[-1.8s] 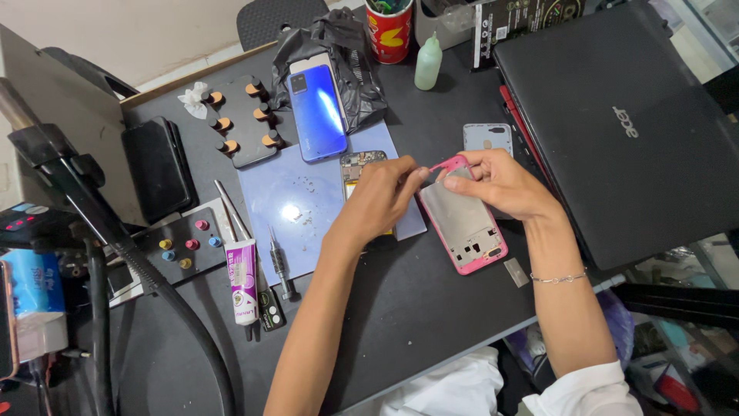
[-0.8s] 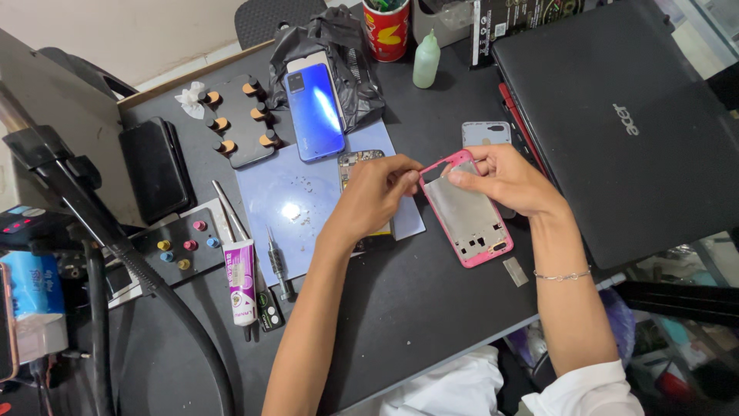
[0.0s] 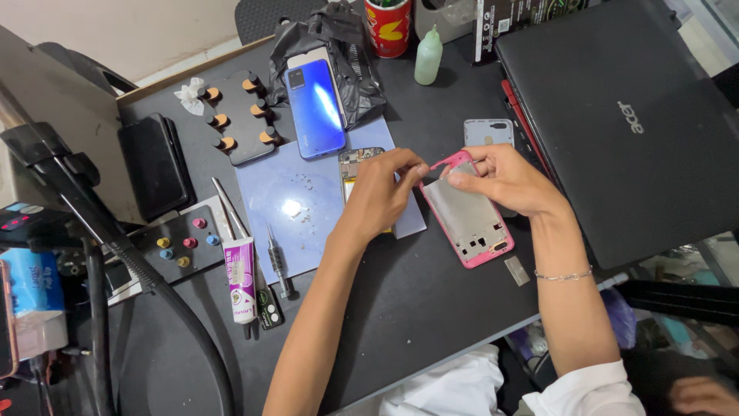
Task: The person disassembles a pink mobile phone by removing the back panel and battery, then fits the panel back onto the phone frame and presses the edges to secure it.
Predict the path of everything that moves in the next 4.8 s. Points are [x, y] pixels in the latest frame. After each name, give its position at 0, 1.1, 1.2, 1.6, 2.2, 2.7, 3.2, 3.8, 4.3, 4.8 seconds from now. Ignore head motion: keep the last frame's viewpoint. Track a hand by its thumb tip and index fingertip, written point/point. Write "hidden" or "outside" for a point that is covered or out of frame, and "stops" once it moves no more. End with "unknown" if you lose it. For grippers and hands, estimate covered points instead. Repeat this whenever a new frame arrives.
pink phone frame with metal plate: [466, 209] [444, 190] [442, 183] [436, 183] [435, 175] [436, 171] [435, 172] [434, 172] [427, 175] [425, 175]
left hand: [426, 168]/[422, 169] [406, 150]/[405, 154] [401, 150]/[403, 152] [402, 164]/[398, 165] [404, 144]/[404, 149] [405, 140]/[407, 140] [404, 142]/[406, 138] [405, 152]/[408, 139] [394, 145]/[399, 141] [391, 142]/[396, 139]
right hand: [451, 181]/[444, 176] [446, 172]/[437, 155] [442, 179]/[432, 156] [436, 176]/[426, 156] [436, 166]/[428, 145] [437, 164]/[429, 142] [436, 165]/[427, 145] [435, 166]/[428, 141] [429, 166]/[424, 145] [429, 167]/[423, 146]

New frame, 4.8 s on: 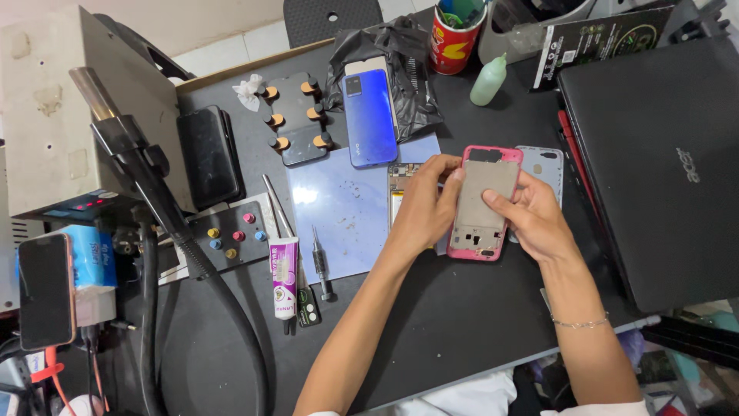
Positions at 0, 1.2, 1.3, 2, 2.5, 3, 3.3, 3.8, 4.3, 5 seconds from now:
pink phone frame with metal plate: [485, 203] [479, 208] [479, 211] [424, 219] [375, 243] [377, 245] [371, 254] [373, 255] [381, 252] [413, 224]
left hand: [460, 170]/[462, 165] [451, 165]/[453, 174] [451, 161]/[444, 181] [394, 173]/[396, 168] [337, 209]/[341, 193] [341, 211]/[345, 198] [330, 201]/[338, 217] [333, 206]/[340, 216] [344, 213]/[349, 211] [339, 211]/[339, 212]
right hand: [488, 194]/[483, 171] [483, 200]/[478, 177] [480, 201]/[474, 180] [425, 209]/[419, 187] [373, 231]/[367, 209] [375, 236]/[370, 211] [369, 246]/[361, 221] [370, 247]/[363, 223] [381, 244]/[373, 220] [413, 216]/[410, 192]

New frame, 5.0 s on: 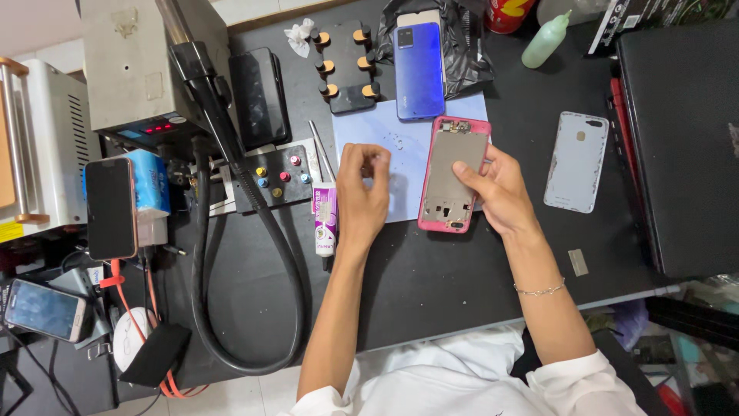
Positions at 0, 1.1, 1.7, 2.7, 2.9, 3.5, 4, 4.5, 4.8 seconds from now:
pink phone frame with metal plate: [454, 174] [486, 148] [485, 145] [481, 140] [480, 139] [471, 142] stops
left hand: [385, 152]/[384, 154] [416, 174]/[417, 172] [429, 181]/[428, 178] [419, 172]/[422, 164] [422, 174]/[420, 168] [410, 163]/[413, 169] [403, 165]/[403, 163] [413, 172]/[408, 170] [410, 170]/[403, 169]
right hand: [456, 166]/[454, 143] [494, 140]/[495, 124] [492, 139]/[495, 119] [474, 148]/[490, 121] [472, 150]/[488, 122] [463, 153]/[477, 127] stops

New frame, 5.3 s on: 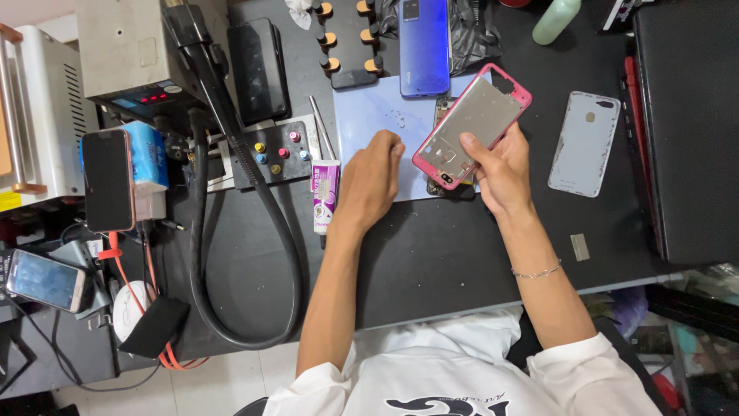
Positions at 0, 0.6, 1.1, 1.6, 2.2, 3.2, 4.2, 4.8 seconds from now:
left hand: [399, 147]/[394, 146] [417, 161]/[412, 155] [412, 142]/[413, 155] [408, 140]/[414, 147] [398, 134]/[404, 142] [397, 134]/[400, 141] [408, 144]/[410, 158] [409, 158]/[406, 154]

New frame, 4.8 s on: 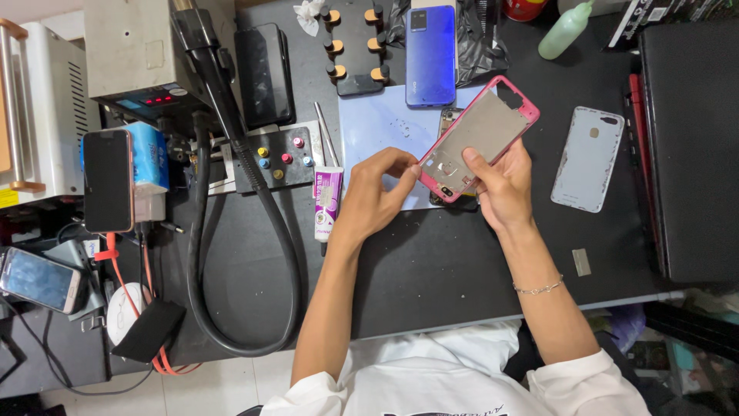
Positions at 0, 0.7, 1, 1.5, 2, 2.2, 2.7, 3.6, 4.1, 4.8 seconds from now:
pink phone frame with metal plate: [477, 140] [476, 139] [468, 142] [463, 142] [460, 139] [466, 134] [463, 133] [469, 129] stops
left hand: [415, 169]/[412, 165] [398, 160]/[395, 158] [375, 146]/[365, 153] [396, 155]/[392, 146] [402, 158]/[410, 155] [403, 161]/[410, 159] [396, 151]/[403, 152] [410, 170]/[411, 160] [412, 171]/[411, 162] [411, 155]/[409, 157]
right hand: [468, 149]/[482, 119] [468, 150]/[483, 121] [462, 153]/[473, 121] [457, 151]/[464, 125] [464, 151]/[466, 128] [472, 144]/[477, 125] [459, 155]/[459, 138] stops

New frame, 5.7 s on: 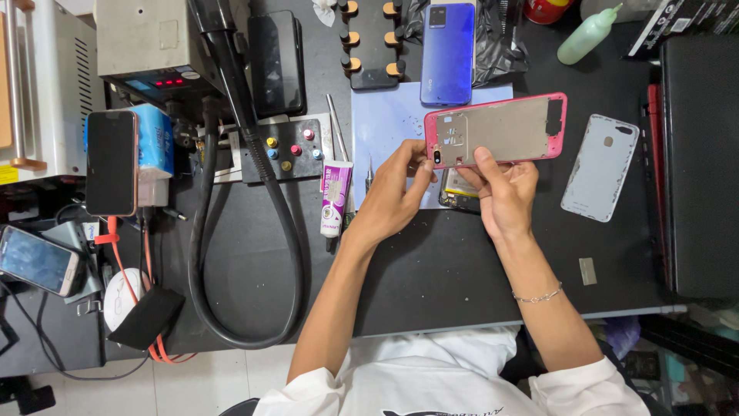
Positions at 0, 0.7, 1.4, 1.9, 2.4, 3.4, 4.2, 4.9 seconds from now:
pink phone frame with metal plate: [495, 132] [488, 137] [488, 136] [502, 132] [501, 134] [396, 153] [382, 179] [423, 197]
opened phone body with exposed battery: [468, 161] [468, 161] [468, 161] [468, 161] [468, 161] [468, 161] [465, 170] [451, 183]
left hand: [432, 163]/[432, 155] [412, 144]/[422, 159] [418, 153]/[415, 151] [392, 143]/[387, 138] [436, 161]/[433, 159] [337, 128]/[346, 126] [347, 130]/[356, 131] [393, 148]/[397, 144]
right hand: [483, 151]/[482, 137] [473, 156]/[471, 143] [471, 156]/[472, 142] [484, 150]/[487, 136] [486, 152]/[486, 139] [496, 190]/[506, 136] [484, 216]/[494, 130] [478, 216]/[482, 149]

